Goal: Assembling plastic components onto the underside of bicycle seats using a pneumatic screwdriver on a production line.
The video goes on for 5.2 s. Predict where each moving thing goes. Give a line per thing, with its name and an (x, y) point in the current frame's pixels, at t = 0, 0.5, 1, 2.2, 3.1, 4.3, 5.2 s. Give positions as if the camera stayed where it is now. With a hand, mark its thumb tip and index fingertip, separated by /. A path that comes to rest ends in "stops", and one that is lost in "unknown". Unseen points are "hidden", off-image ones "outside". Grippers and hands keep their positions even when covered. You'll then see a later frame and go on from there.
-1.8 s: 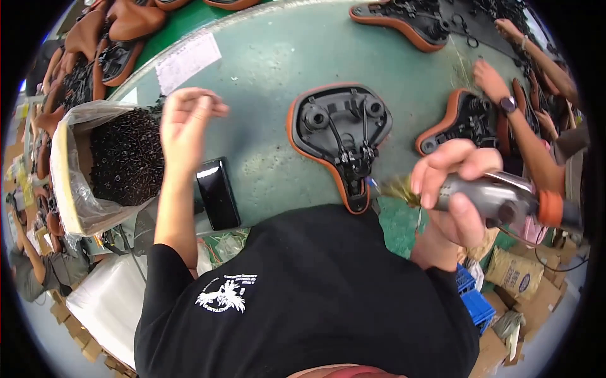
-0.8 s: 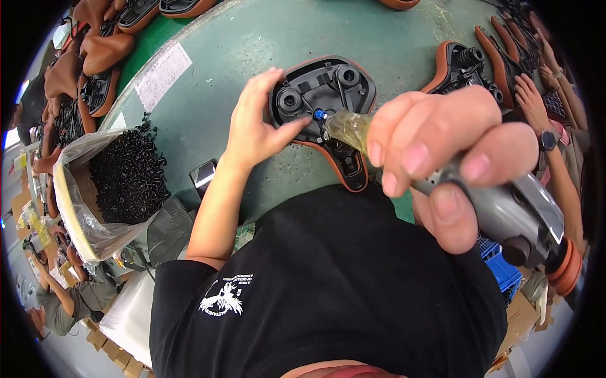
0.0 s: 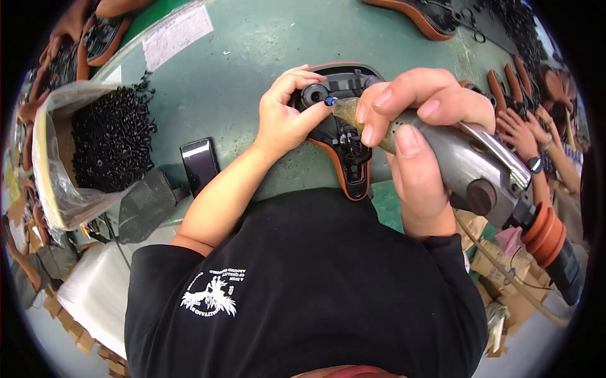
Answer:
pneumatic screwdriver: (454, 165) (377, 121) (453, 200) (496, 256) (434, 153) (442, 141) (432, 154)
brown bicycle saddle: (341, 118) (333, 121) (341, 119) (341, 119) (327, 139) hidden hidden
left hand: (323, 104)/(315, 87) (335, 105)/(318, 84) (184, 80)/(172, 71) (354, 171)/(371, 139) (338, 115)/(344, 95) (143, 99)/(134, 97) (143, 91)/(140, 88)
right hand: (397, 136)/(428, 109) (311, 105)/(319, 94) (429, 204)/(455, 168) (468, 269)/(507, 262) (368, 116)/(382, 101) (419, 136)/(424, 124) (391, 142)/(404, 127)

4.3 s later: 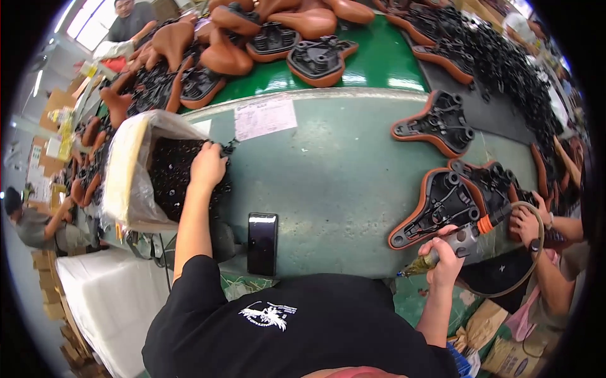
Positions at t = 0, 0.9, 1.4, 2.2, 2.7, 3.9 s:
pneumatic screwdriver: (454, 244) (443, 254) (436, 304) (437, 310) (442, 281) (414, 277)
brown bicycle saddle: (437, 208) (437, 208) (437, 208) (350, 228) (360, 216) (369, 230)
left hand: (224, 160)/(217, 154) (228, 154)/(226, 150) (324, 269)/(337, 264) (331, 234)/(318, 211) (349, 218)/(331, 203) (284, 188)/(276, 176)
right hand: (437, 240)/(443, 231) (414, 244)/(425, 234) (435, 324)/(458, 306) (428, 317)/(445, 306) (433, 278)/(451, 264) (401, 281)/(416, 263)

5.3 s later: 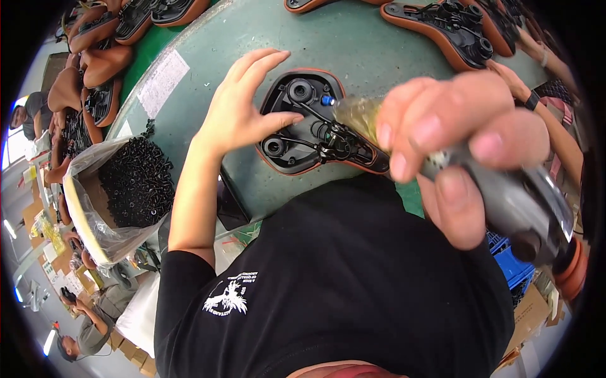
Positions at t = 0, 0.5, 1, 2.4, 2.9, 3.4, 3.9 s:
pneumatic screwdriver: (478, 180) (416, 117) (349, 53) (358, 118) (478, 180) (433, 228) (450, 234)
brown bicycle saddle: (443, 30) (443, 30) (443, 30) (321, 89) (313, 120) (313, 120) (326, 116)
left hand: (293, 117)/(285, 55) (307, 108)/(296, 87) (313, 105)/(297, 85) (155, 128)/(149, 130) (192, 122)/(195, 105) (293, 161)/(312, 148) (304, 113)/(285, 80)
right hand: (443, 192)/(496, 160) (345, 106)/(345, 73) (284, 76)/(286, 65) (354, 158)/(347, 147) (450, 188)/(469, 147) (413, 243)/(449, 218) (429, 243)/(464, 227)

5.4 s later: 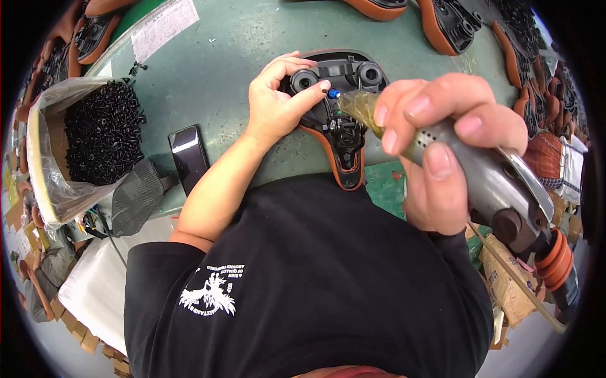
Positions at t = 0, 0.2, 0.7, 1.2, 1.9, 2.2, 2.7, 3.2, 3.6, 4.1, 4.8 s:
pneumatic screwdriver: (469, 170) (431, 141) (372, 113) (455, 191) (502, 240) (511, 236) (507, 206) (473, 155) (469, 135) (457, 104) (504, 136)
brown bicycle saddle: (336, 109) (335, 109) (339, 115) (336, 103) (336, 103) (336, 103) (336, 116) (339, 123) (342, 125) (342, 126) hidden
left hand: (321, 87)/(308, 74) (319, 89)/(310, 72) (329, 86)/(315, 66) (164, 80)/(155, 75) (343, 129)/(365, 123) (365, 138)/(382, 137) (342, 94)/(353, 73) (354, 100)/(370, 80) (354, 102)/(361, 84) (356, 102)/(363, 80) unknown
right hand: (434, 152)/(478, 120) (372, 123)/(401, 80) (299, 95)/(299, 81) (407, 179)/(451, 154) (489, 257)/(525, 255) (493, 245)/(527, 230) (474, 177)/(512, 166) (420, 117)/(444, 99) (421, 106)/(444, 84) (386, 77)/(405, 69) (467, 112)/(486, 86)

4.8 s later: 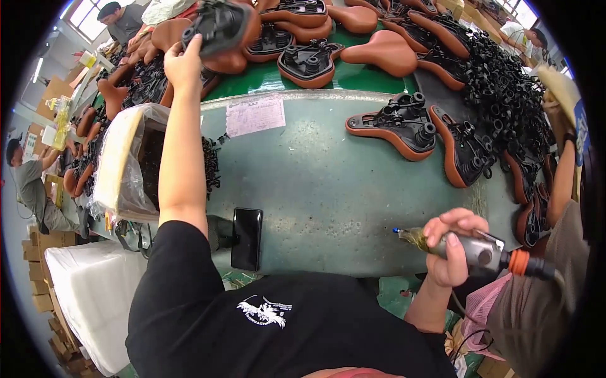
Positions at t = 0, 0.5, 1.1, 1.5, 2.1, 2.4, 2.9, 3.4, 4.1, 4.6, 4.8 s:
pneumatic screwdriver: (473, 250) (413, 156) (399, 138) (394, 136) (453, 278) (432, 296) (433, 300) (395, 257) (356, 245) (425, 278) (437, 282)
brown bicycle saddle: (223, 28) (236, 14) hidden hidden hidden hidden hidden hidden hidden hidden hidden
brown bicycle saddle: (398, 126) (398, 126) (392, 124) (398, 133) (361, 223) (361, 223) (361, 223) (356, 226) (360, 229) stops
small black screw: hidden hidden hidden (293, 153) (323, 227) (339, 253) (340, 254) (327, 223) hidden hidden hidden
left hand: (196, 35)/(192, 39) (230, 149)/(223, 142) (242, 136)/(237, 133) (285, 153)/(289, 147) (318, 230)/(326, 221) (338, 260)/(348, 249) (345, 265)/(355, 246) (339, 214)/(333, 193) (343, 221)/(341, 200) (237, 155)/(231, 150) (219, 149)/(215, 146)
right hand: (450, 238)/(465, 220) (392, 154)/(398, 146) (378, 137)/(382, 132) (374, 139)/(377, 132) (438, 282)/(452, 259) (415, 307)/(439, 287) (412, 320)/(433, 304) (375, 250)/(383, 230) (331, 228)/(339, 219) (419, 280)/(441, 265) (423, 278)/(445, 263)

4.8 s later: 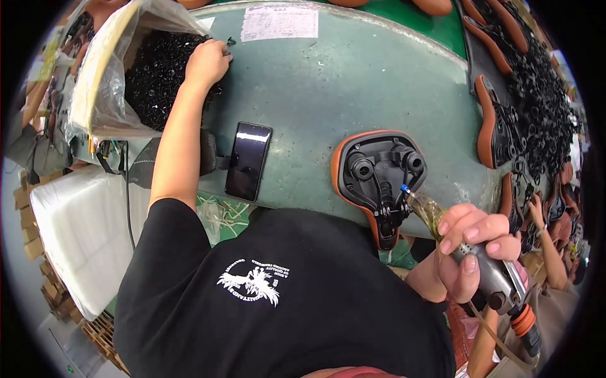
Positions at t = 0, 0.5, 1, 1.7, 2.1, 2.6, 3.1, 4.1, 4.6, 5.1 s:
pneumatic screwdriver: (483, 266) (484, 289) (495, 290) (491, 239) (475, 199) (500, 268) (469, 217) (424, 203) (464, 267) (477, 237)
brown bicycle saddle: (381, 180) (381, 180) (381, 180) (376, 181) (374, 183) (370, 126) hidden hidden hidden hidden
brown bicycle saddle: hidden hidden hidden hidden (484, 175) (484, 175) (473, 180) (374, 153) (370, 145) (370, 149)
left hand: (226, 57)/(221, 53) (386, 192)/(402, 190) (402, 206)/(412, 204) (389, 164)/(409, 151) (390, 166)/(399, 150) (371, 99)/(384, 82) (305, 55)/(302, 38) (255, 84)/(257, 81) (343, 196)/(355, 187) (348, 144)/(350, 103)
right hand: (468, 257)/(496, 248) (470, 311)/(501, 304) (476, 296)/(506, 285) (469, 208)/(492, 199) (433, 163)/(447, 163) (481, 248)/(499, 237) (447, 204)/(457, 200) (400, 218)/(404, 207) (438, 281)/(470, 266) (455, 235)/(495, 216)

